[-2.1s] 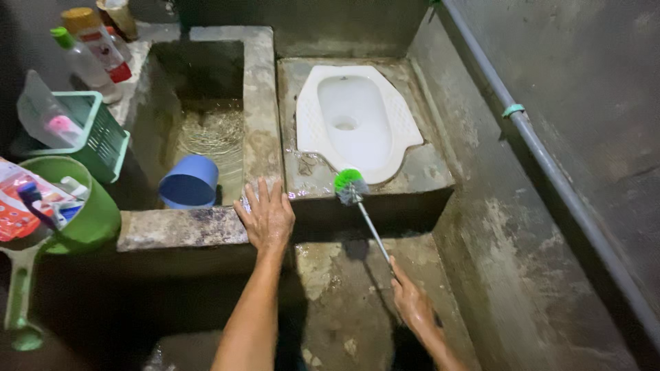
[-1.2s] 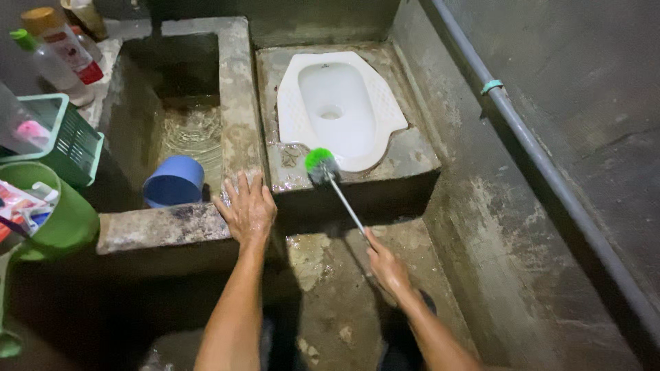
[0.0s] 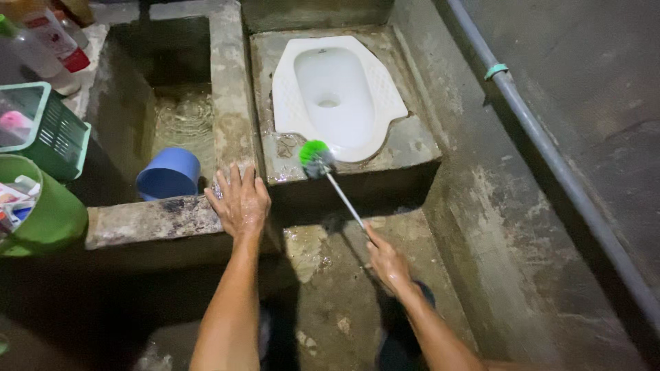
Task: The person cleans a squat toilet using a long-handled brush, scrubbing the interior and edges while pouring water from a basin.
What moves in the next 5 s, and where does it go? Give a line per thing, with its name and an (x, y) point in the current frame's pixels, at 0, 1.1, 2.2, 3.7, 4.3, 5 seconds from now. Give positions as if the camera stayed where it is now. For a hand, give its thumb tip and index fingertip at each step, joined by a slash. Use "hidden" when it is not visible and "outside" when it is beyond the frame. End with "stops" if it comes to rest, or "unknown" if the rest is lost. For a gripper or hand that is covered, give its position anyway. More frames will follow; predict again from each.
toilet brush with green and gray bristles: (336, 187) (344, 186) (361, 190) (331, 171) (333, 175) (343, 183)
right hand: (372, 247)/(372, 226) (381, 247)/(380, 227) (396, 254)/(396, 235) (368, 227)/(365, 207) (369, 231)/(367, 212) (382, 244)/(378, 220)

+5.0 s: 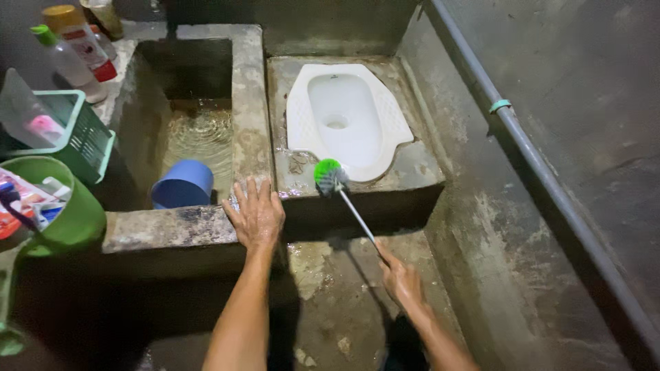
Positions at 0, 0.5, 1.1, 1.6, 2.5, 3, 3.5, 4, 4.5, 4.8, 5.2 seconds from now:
toilet brush with green and gray bristles: (350, 204) (343, 196) (342, 197) (343, 200) (323, 205) (306, 191) (292, 158) (286, 126) (285, 134) (287, 134) (287, 89)
left hand: (274, 195)/(265, 178) (273, 194)/(263, 178) (272, 193)/(263, 176) (273, 194)/(264, 178) (273, 194)/(263, 177) (273, 195)/(263, 176) (264, 173)/(254, 152) (258, 131)/(248, 116) (264, 134)/(253, 117) (260, 130)/(249, 118) (264, 115)/(246, 97)
right hand: (384, 267)/(381, 243) (379, 257)/(373, 233) (372, 258)/(369, 233) (369, 262)/(369, 239) (350, 265)/(350, 241) (325, 248)/(327, 223) (311, 212)/(313, 192) (300, 181)/(304, 164) (296, 186)/(301, 170) (294, 182)/(300, 165) (290, 130)/(295, 119)

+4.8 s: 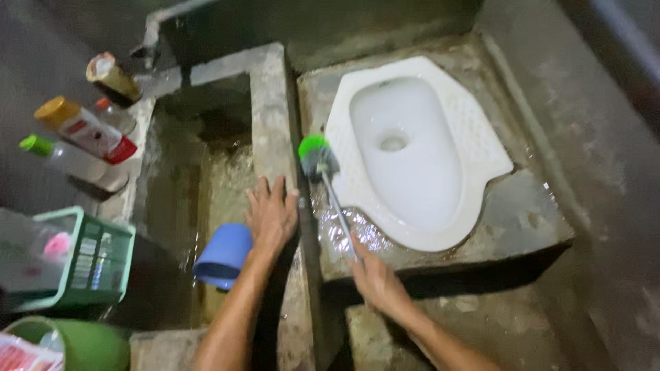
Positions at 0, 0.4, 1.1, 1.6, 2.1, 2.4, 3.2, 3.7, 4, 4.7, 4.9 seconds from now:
toilet brush with green and gray bristles: (330, 189) (319, 125) (327, 130) (322, 101) (320, 101) (318, 86) (322, 96) (321, 101) (323, 101) (322, 96) (323, 88)
left hand: (295, 193)/(280, 176) (296, 170)/(272, 150) stops
right hand: (348, 256)/(353, 227) (332, 183)/(338, 157) (330, 210)/(329, 186) (332, 144)/(333, 130) (329, 142)/(329, 132) (323, 123)/(327, 111) (330, 137)/(333, 125) (331, 146)/(334, 134) (333, 145)/(335, 133) (330, 137)/(332, 125) (330, 121)/(333, 111)

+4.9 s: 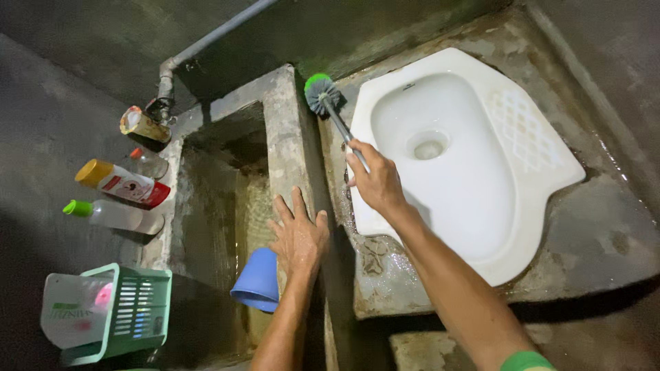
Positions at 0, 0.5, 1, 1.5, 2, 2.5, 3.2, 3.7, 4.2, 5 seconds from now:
toilet brush with green and gray bristles: (337, 122) (340, 123) (338, 123) (338, 124) (339, 126) (339, 128) (342, 138) (339, 127) (342, 120) (342, 127)
right hand: (349, 157)/(352, 143) (352, 163)/(355, 149) (349, 165)/(351, 148) (350, 166)/(352, 152) (353, 172)/(356, 156) (353, 170)/(354, 155) (361, 179)/(363, 166) (350, 138)/(343, 146) (364, 124)/(355, 144) (369, 153)/(356, 160)

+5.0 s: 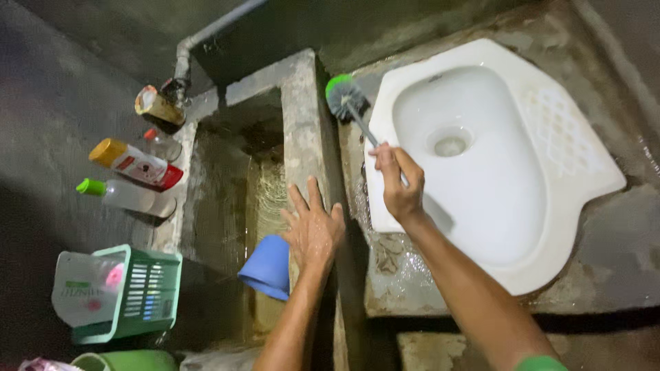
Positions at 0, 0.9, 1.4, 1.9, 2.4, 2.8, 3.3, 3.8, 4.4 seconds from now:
right hand: (388, 151)/(374, 157) (390, 158)/(376, 166) (383, 164)/(371, 168) (383, 164)/(372, 168) (379, 169)/(369, 171) (376, 147)/(368, 149) (374, 153)/(364, 153) (365, 148)/(360, 147) (374, 147)/(369, 159)

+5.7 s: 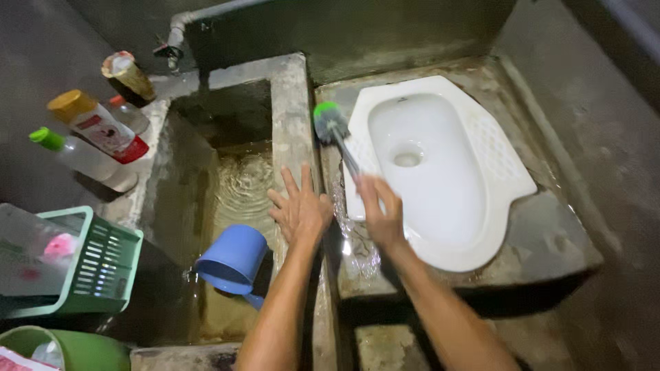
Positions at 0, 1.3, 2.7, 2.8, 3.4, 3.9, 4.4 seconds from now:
toilet brush with green and gray bristles: (344, 151) (387, 82) (385, 67) (383, 66) (374, 75) stops
left hand: (324, 199)/(302, 165) (305, 167)/(280, 145) stops
right hand: (367, 186)/(358, 182) (430, 81)/(420, 102) (441, 52)/(426, 69) (439, 54)/(424, 73) (449, 61)/(434, 74) (437, 60)/(423, 74) (445, 59)/(430, 73)

